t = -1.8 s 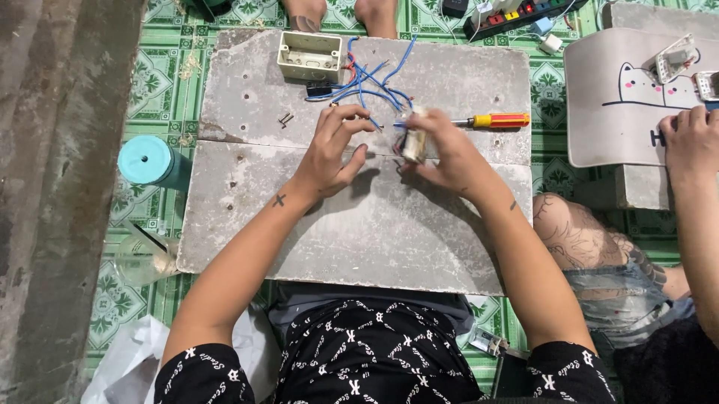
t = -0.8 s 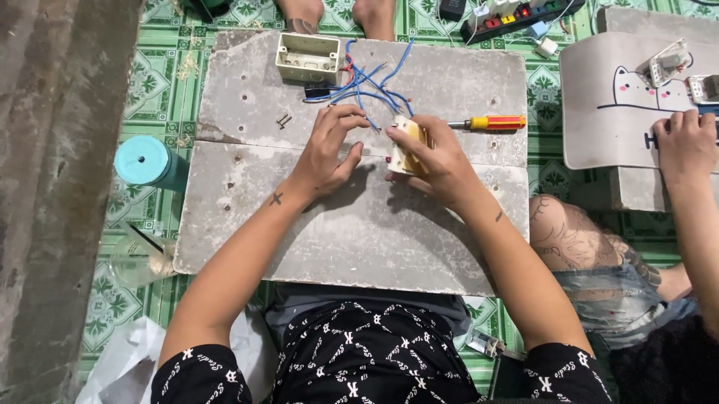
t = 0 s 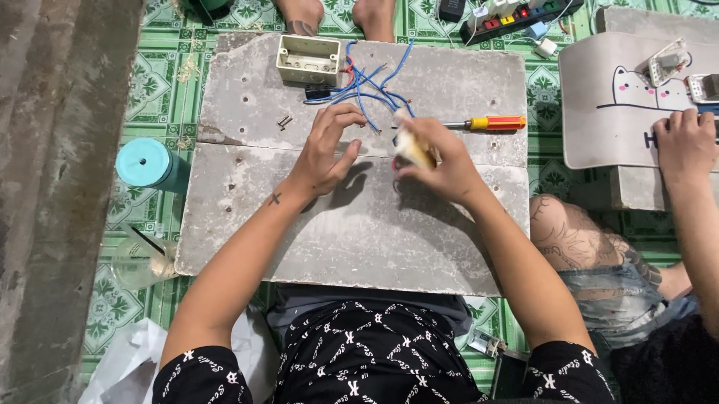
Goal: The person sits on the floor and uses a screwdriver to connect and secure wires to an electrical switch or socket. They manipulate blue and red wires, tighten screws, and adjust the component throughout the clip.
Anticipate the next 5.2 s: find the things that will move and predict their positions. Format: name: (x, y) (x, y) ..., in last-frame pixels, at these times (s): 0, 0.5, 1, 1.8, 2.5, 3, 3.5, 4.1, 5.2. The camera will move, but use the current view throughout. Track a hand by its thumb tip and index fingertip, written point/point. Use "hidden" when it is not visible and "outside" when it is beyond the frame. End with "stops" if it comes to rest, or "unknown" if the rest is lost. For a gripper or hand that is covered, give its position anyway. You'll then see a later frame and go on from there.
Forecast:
cream switch plate with red and blue wires: (412, 147) (415, 148) (400, 160) (393, 161) (397, 168) (400, 184) (400, 188) (398, 180) (401, 159)
left hand: (358, 139)/(366, 121) (384, 170)/(386, 119) (408, 173)/(405, 133) (405, 170)/(400, 134) (404, 175)/(404, 140) (408, 191)/(413, 156) (402, 189)/(411, 163) (400, 181)/(409, 160) (400, 183)/(400, 128)
right hand: (393, 179)/(400, 120) (455, 115)/(401, 105) (435, 130)/(390, 114) (412, 157)/(416, 151) (421, 145)/(424, 146) (430, 133)/(434, 139) (425, 135)/(426, 140) (425, 132)/(426, 135) (411, 159)/(412, 143)

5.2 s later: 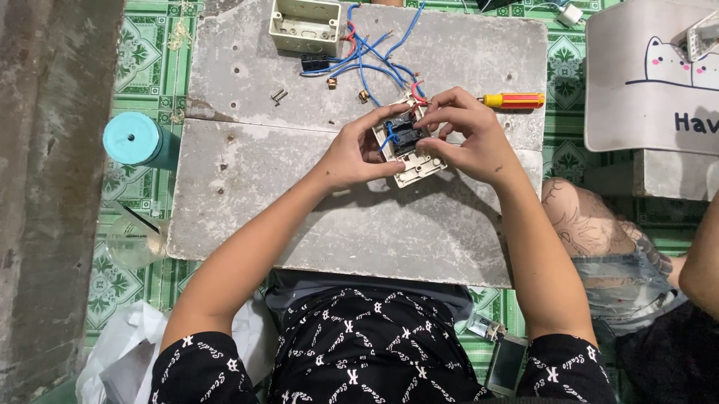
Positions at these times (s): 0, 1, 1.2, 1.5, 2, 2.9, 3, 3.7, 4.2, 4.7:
cream switch plate with red and blue wires: (407, 141) (399, 161) (398, 161) (397, 161) (406, 166) (399, 164) stops
screwdriver with yellow and red handle: (485, 101) (485, 101) (485, 101) (485, 101) (485, 101) (478, 105) (479, 105) (441, 105) (418, 107) (416, 121)
left hand: (405, 167)/(407, 106) (394, 172)/(402, 126) (391, 172)/(397, 135) (387, 169)/(371, 140) (398, 163)/(398, 160) (391, 140)/(394, 143) (387, 135)/(391, 141) (379, 117)/(386, 100) (329, 90)/(354, 93) (379, 126)/(384, 122)
right hand: (417, 142)/(419, 124) (409, 149)/(401, 139) (405, 150)/(397, 141) (408, 151)/(400, 142) (405, 151)/(400, 144) (484, 121)/(479, 94) (490, 117)/(485, 95) (459, 103)/(455, 90) (439, 107)/(440, 95) (422, 120)/(422, 105)

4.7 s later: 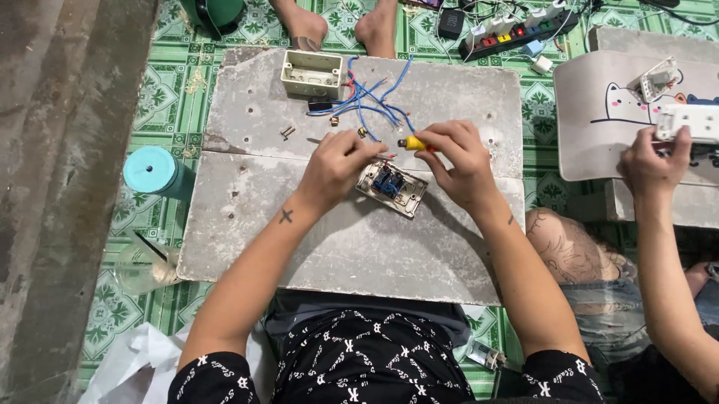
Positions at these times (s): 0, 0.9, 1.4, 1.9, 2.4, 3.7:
screwdriver with yellow and red handle: (409, 143) (385, 151) (384, 157) (386, 158) (525, 141) (420, 156)
left hand: (377, 154)/(381, 151) (373, 149)/(381, 140) (382, 159)/(389, 137) (390, 167)/(394, 137) (383, 189)/(391, 149) (383, 199)/(400, 159)
right hand: (414, 149)/(414, 135) (405, 161)/(407, 148) (397, 166)/(400, 156) (398, 168)/(405, 157) (588, 119)/(638, 93) (408, 131)/(431, 116)

